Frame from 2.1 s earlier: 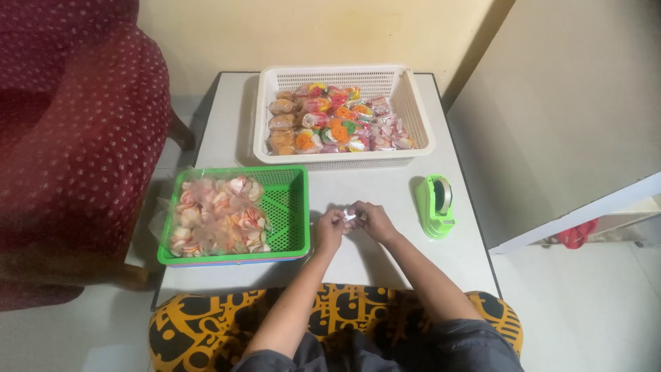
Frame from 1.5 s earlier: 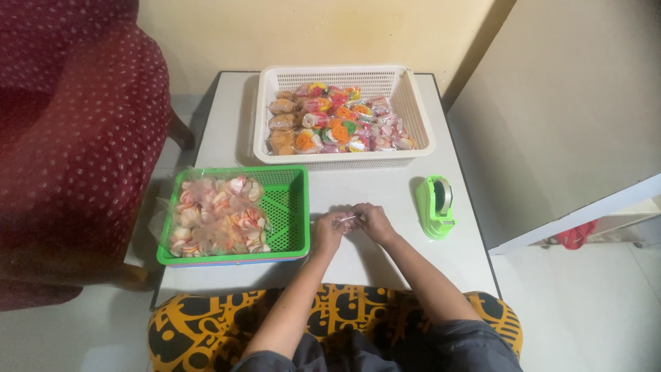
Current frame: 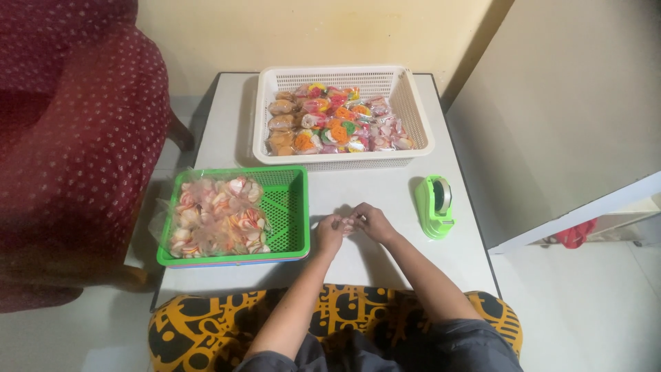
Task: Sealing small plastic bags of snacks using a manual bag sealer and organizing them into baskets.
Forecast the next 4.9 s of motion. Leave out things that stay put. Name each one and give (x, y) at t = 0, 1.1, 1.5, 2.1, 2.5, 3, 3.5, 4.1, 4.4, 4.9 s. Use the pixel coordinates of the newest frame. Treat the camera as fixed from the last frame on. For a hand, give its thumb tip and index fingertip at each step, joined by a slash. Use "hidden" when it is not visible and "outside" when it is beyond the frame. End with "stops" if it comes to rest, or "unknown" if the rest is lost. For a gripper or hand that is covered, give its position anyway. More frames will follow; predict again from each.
left hand: (345, 220)/(342, 221) (341, 220)/(340, 219) (340, 217)/(342, 215) (343, 215)/(343, 213) (345, 220)/(344, 211) (356, 221)/(344, 206) (357, 221)/(348, 210) (355, 217)/(347, 210) (362, 218)/(355, 213) (360, 220)/(353, 215)
right hand: (350, 219)/(352, 218) (350, 223)/(350, 223) (347, 221)/(347, 211) (348, 221)/(344, 216) (351, 218)/(346, 214) (348, 214)/(348, 207) (351, 216)/(349, 211) (436, 181)/(439, 175) (456, 206)/(459, 211) (452, 213)/(450, 216)

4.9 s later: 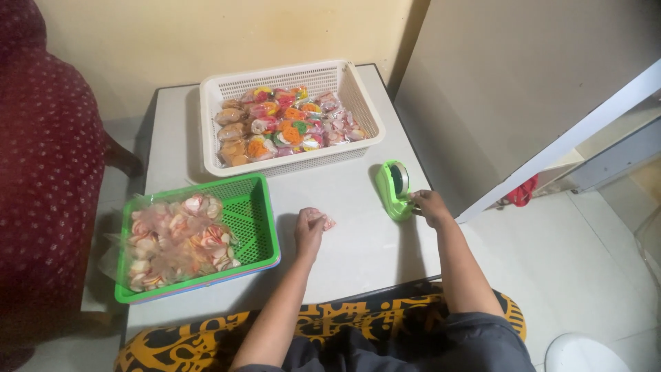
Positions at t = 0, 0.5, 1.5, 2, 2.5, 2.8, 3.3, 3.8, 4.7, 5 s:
small clear bag of red-and-white crackers: (321, 220) (329, 221) (327, 218) (329, 217) (319, 215) (324, 217) (323, 214) (317, 195) (342, 117) (342, 114)
left hand: (325, 217)/(318, 213) (337, 218)/(330, 213) (336, 220)/(329, 211) (337, 223)/(331, 210) (329, 223)/(323, 210) (330, 226)/(326, 211) (330, 221)/(325, 208) (316, 195)/(311, 180) (338, 124)/(340, 110) (335, 126)/(337, 114)
right hand: (410, 194)/(409, 198) (412, 204)/(412, 206) (404, 225)/(400, 221) (340, 216)/(327, 185) (325, 217)/(313, 188) (329, 218)/(322, 188) (323, 214)/(326, 184) (327, 191)/(332, 187) (352, 127)/(351, 109) (344, 134)/(343, 122)

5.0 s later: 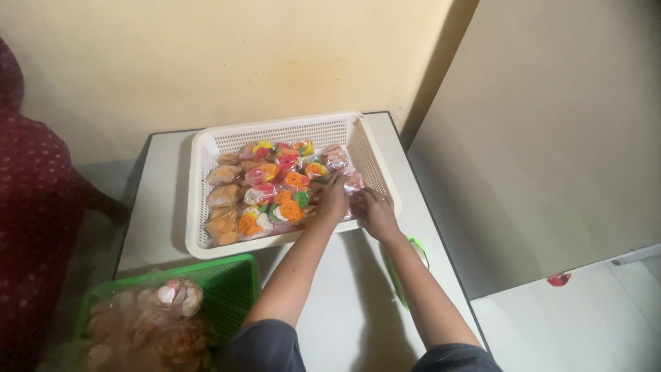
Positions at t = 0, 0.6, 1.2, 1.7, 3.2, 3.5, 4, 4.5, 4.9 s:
small clear bag of red-and-white crackers: hidden hidden hidden hidden (269, 340) (275, 341) (274, 343) (285, 350) (290, 352)
left hand: (345, 195)/(349, 181) (332, 234)/(334, 222) (222, 335)/(227, 324) (189, 345)/(182, 327) (283, 345)/(254, 305) (290, 352)/(260, 310) (289, 356)/(270, 315) (299, 356)/(289, 322) (301, 362)/(291, 333)
right hand: (355, 209)/(355, 194) (354, 212)/(351, 204) (290, 275)/(286, 265) (222, 329)/(214, 320) (285, 311)/(284, 297) (291, 322)/(286, 301) (296, 307)/(287, 296) (302, 354)/(299, 341) (299, 340)/(305, 329)

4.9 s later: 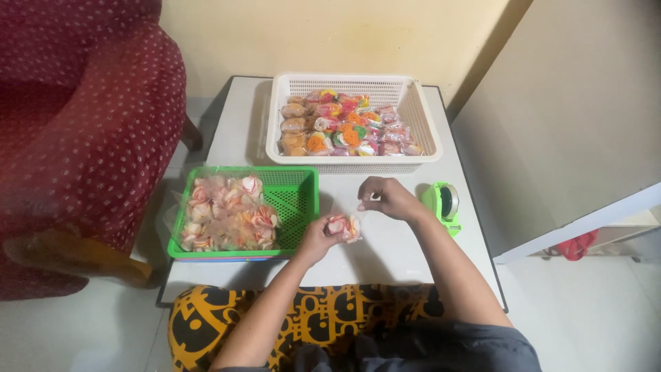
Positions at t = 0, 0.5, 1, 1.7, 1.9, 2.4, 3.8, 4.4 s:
small clear bag of red-and-white crackers: (345, 225) (347, 225) (363, 220) (361, 218) (361, 219) (365, 213) (362, 217) (361, 216)
left hand: (349, 240)/(343, 221) (353, 235)/(345, 216) (371, 231)/(356, 209) (356, 213)/(355, 212) (353, 214)/(352, 213) (378, 208)/(371, 188) (356, 212)/(352, 208) (348, 210)/(350, 208)
right hand: (357, 209)/(362, 203) (353, 220)/(354, 214) (369, 209)/(369, 207) (377, 211)/(379, 204) (377, 213)/(378, 207) (374, 211)/(378, 204) stops

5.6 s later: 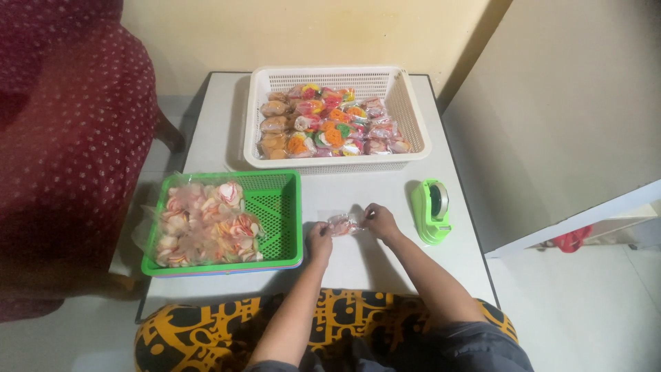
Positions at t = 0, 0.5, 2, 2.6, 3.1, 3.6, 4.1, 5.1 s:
left hand: (329, 224)/(330, 227) (330, 229)/(329, 231) (330, 225)/(328, 223) (345, 223)/(339, 221) (344, 224)/(337, 220) (342, 217)/(340, 217) (343, 216)/(340, 214) (335, 216)/(332, 203)
right hand: (363, 221)/(364, 215) (364, 228)/(364, 220) (355, 210)/(354, 210) (354, 207)/(354, 207) (351, 208)/(351, 209) (346, 222)/(347, 212) (343, 218)/(342, 218) (345, 215)/(343, 213)

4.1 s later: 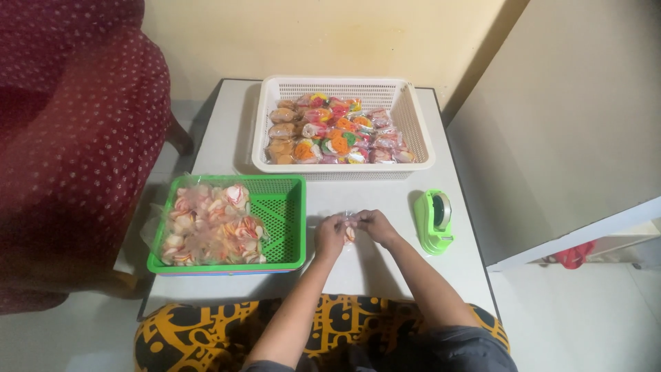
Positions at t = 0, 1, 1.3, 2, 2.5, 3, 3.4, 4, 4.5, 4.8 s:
left hand: (348, 222)/(345, 219) (340, 221)/(338, 208) (342, 219)/(342, 210) (341, 216)/(335, 204) (345, 214)/(342, 204) (344, 227)/(343, 222) (345, 227)/(342, 220) (338, 222)/(340, 218) (339, 226)/(338, 225) (337, 227)/(335, 217)

